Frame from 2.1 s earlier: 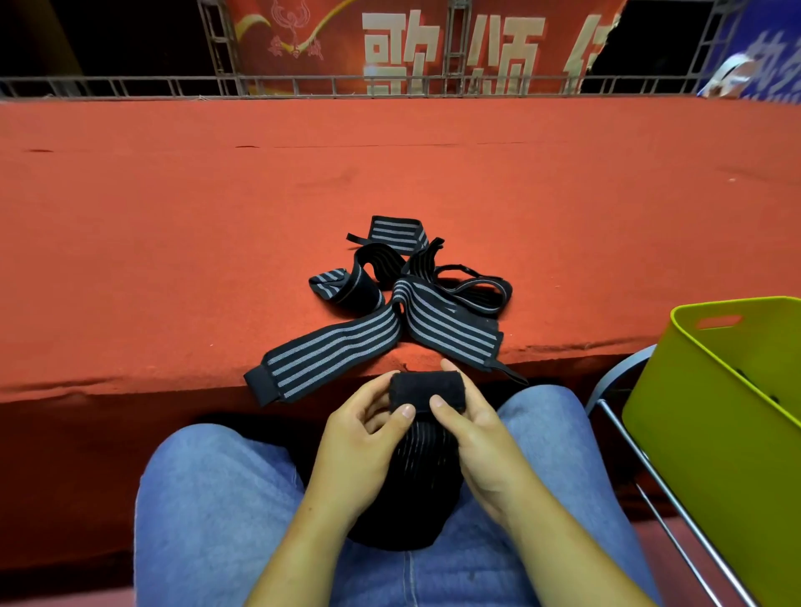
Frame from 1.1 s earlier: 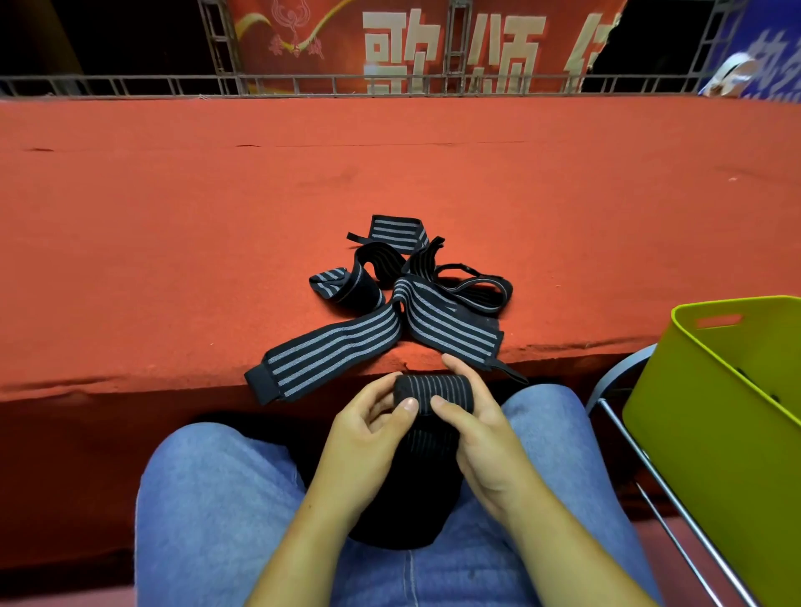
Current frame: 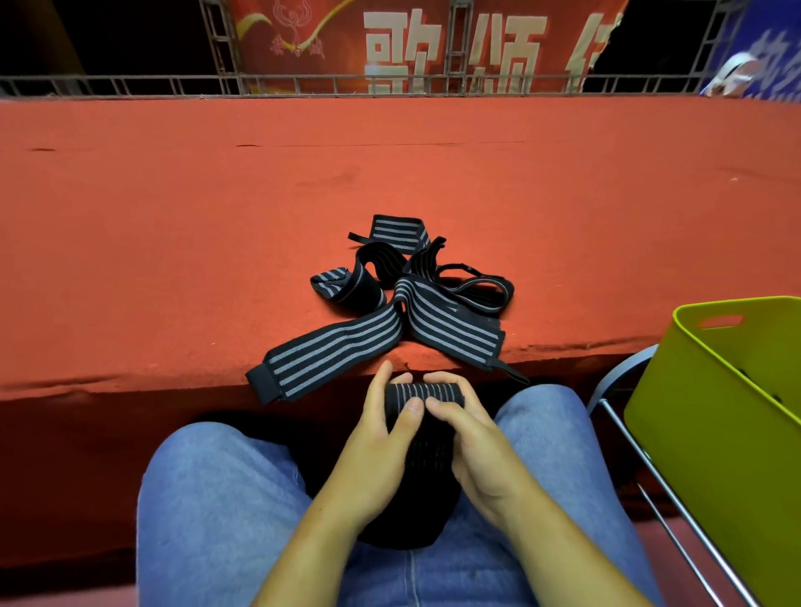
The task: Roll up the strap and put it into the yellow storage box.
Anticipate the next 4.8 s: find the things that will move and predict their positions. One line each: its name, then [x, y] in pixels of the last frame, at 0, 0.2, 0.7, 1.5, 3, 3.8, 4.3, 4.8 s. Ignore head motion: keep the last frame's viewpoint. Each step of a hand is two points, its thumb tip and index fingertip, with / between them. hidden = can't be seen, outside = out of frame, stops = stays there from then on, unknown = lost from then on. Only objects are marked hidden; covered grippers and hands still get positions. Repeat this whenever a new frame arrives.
black strap with thin stripes: [424, 402] [424, 402] [426, 404] [427, 407] [479, 377] [771, 317] outside outside
left hand: [419, 396]/[391, 352] [414, 394]/[391, 348] [405, 406]/[408, 376] [405, 428]/[416, 385] [462, 386]/[458, 361] [665, 356]/[656, 314] outside/[800, 340] outside
right hand: [424, 406]/[417, 387] [424, 383]/[417, 381] [432, 392]/[427, 366] [434, 398]/[423, 384] [470, 383]/[467, 352] [653, 357]/[654, 335] outside outside

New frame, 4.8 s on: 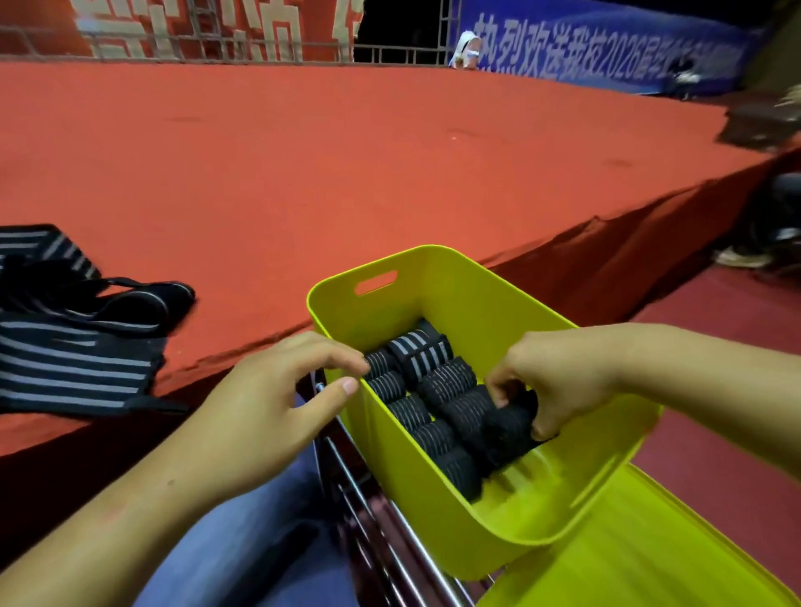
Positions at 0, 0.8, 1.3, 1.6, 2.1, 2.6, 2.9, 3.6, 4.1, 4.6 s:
black strap with thin stripes: [511, 428] [525, 474] [519, 480] [519, 477] [509, 474] hidden hidden hidden hidden hidden
black strap with wide grey stripes: [69, 367] [69, 367] [69, 367] [69, 367] [69, 367] [69, 367] [56, 380] [66, 385] [74, 399] [92, 405]
left hand: [357, 382]/[372, 374] [368, 373]/[382, 376] [364, 379]/[380, 380] [364, 382]/[384, 374] [248, 357]/[274, 341] outside/[8, 396] outside outside outside outside
right hand: [541, 432]/[508, 411] [538, 470]/[507, 450] [533, 472]/[514, 432] [526, 471]/[520, 431] [360, 256]/[395, 277] [54, 342]/[94, 353] outside/[1, 385] [170, 380]/[140, 366] [105, 405]/[63, 414] outside

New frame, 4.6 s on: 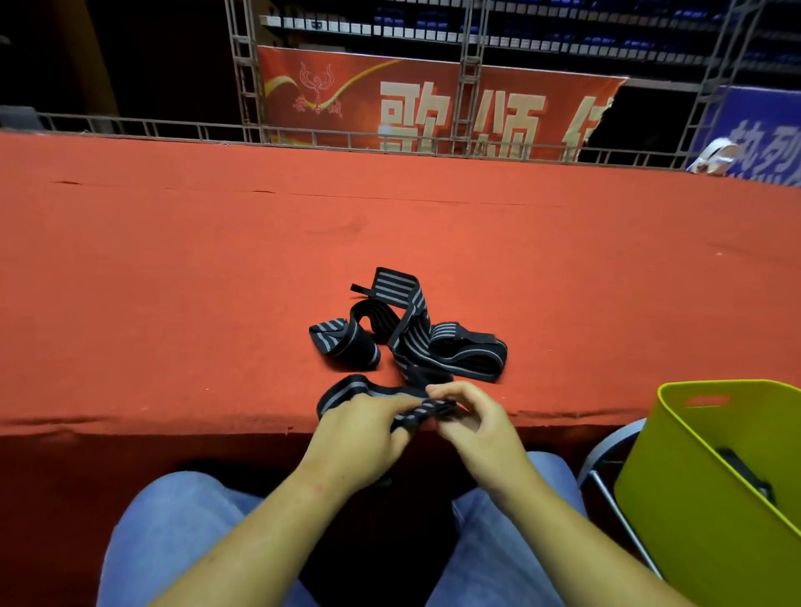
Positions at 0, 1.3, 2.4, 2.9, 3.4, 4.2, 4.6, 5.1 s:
black strap with wide grey stripes: [407, 407] [413, 405] [392, 445] [399, 440] [374, 453] [406, 431] [414, 426] [400, 441]
left hand: [413, 419]/[431, 384] [385, 412]/[383, 432] [403, 389]/[407, 420] [367, 360]/[390, 401] [358, 439]/[357, 449] [375, 530]/[370, 558] [372, 469]/[360, 502] [406, 367]/[415, 370]
right hand: [440, 423]/[431, 401] [484, 388]/[470, 398] [401, 419]/[397, 390] [415, 411]/[398, 431] [376, 461]/[371, 481] [467, 353]/[439, 358] [443, 356]/[437, 389] [405, 421]/[394, 435]

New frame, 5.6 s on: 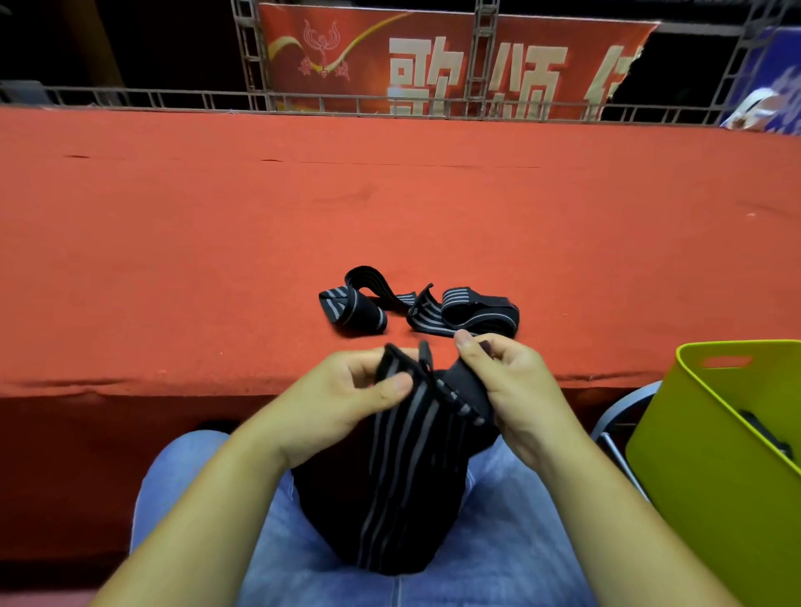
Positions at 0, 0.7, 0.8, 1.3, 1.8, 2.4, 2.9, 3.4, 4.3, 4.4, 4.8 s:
black strap with wide grey stripes: [413, 438] [405, 418] [404, 418] [417, 416] [407, 427] [409, 427] [395, 426] [403, 430] [409, 424] [409, 425] [414, 419]
left hand: [415, 379]/[431, 367] [406, 371]/[421, 367] [403, 364]/[418, 362] [413, 369]/[423, 368] [405, 368]/[416, 365] [435, 369]/[426, 337] [416, 340]/[419, 346] [412, 326]/[416, 329] [421, 364]/[422, 349] [422, 365]/[423, 350] [426, 371]/[433, 349]
right hand: [453, 330]/[457, 360] [453, 348]/[436, 346] [452, 347]/[435, 349] [448, 340]/[426, 348] [428, 376]/[415, 366] [418, 384]/[409, 386] [409, 398]/[399, 396] [416, 394]/[404, 410] [427, 386]/[409, 386] [427, 382]/[409, 391] [435, 375]/[412, 394]

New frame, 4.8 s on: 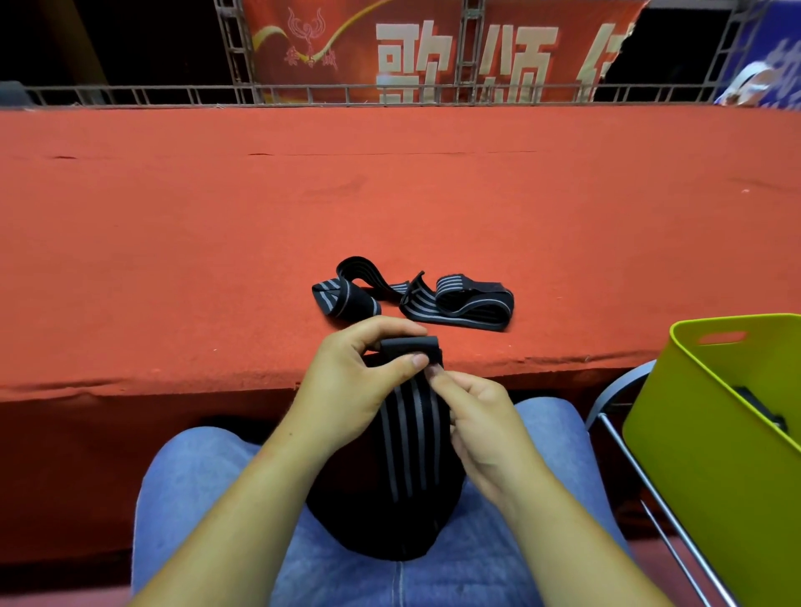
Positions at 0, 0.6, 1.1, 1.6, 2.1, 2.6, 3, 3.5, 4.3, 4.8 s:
black strap with wide grey stripes: [409, 407] [401, 401] [408, 404] [407, 400] [400, 404] [407, 405] [414, 396] [415, 389] [416, 396] [419, 396]
left hand: [419, 358]/[425, 336] [399, 338]/[410, 315] [391, 361]/[422, 337] [408, 372]/[400, 316] [395, 386]/[399, 352] [397, 394]/[411, 375] [376, 357]/[402, 349] [405, 384]/[406, 343] [400, 394]/[408, 354] [402, 368]/[415, 357]
right hand: [428, 362]/[407, 382] [419, 366]/[400, 374] [432, 359]/[408, 354] [425, 378]/[409, 362] [416, 389]/[400, 391] [419, 374]/[399, 379] [420, 383]/[414, 361] [412, 384]/[423, 337] [415, 378]/[414, 357] [413, 391]/[422, 347]

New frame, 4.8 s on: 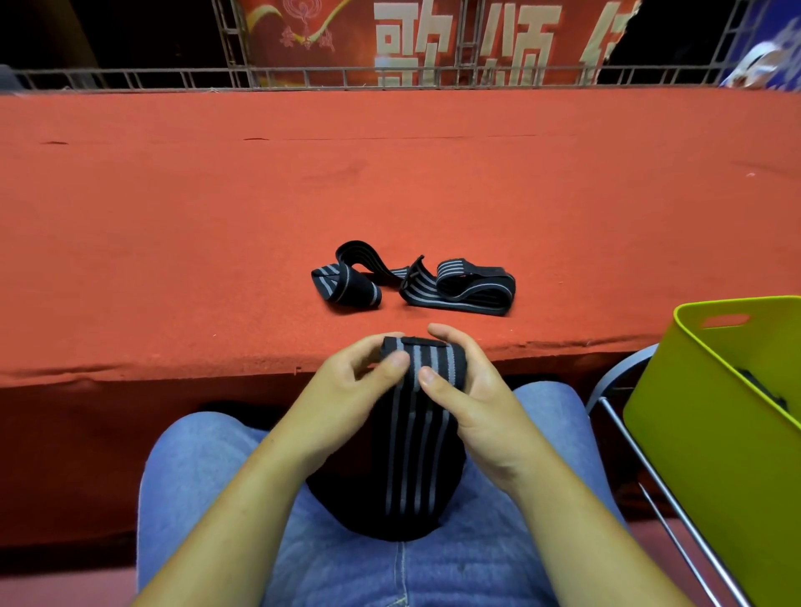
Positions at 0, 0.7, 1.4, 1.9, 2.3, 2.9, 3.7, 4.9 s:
black strap with wide grey stripes: [422, 378] [416, 372] [422, 376] [423, 373] [417, 367] [431, 365] [434, 361] [422, 372]
left hand: [405, 349]/[417, 339] [403, 367]/[407, 327] [415, 388]/[417, 332] [412, 367]/[416, 342] [406, 370]/[404, 325] [412, 381]/[404, 321] [415, 395]/[426, 376] [414, 390]/[415, 335]
right hand: [416, 373]/[425, 329] [416, 370]/[401, 358] [426, 370]/[416, 355] [424, 398]/[423, 329] [423, 381]/[410, 345] [441, 342]/[426, 338] [439, 350]/[442, 317] [443, 337]/[403, 350]

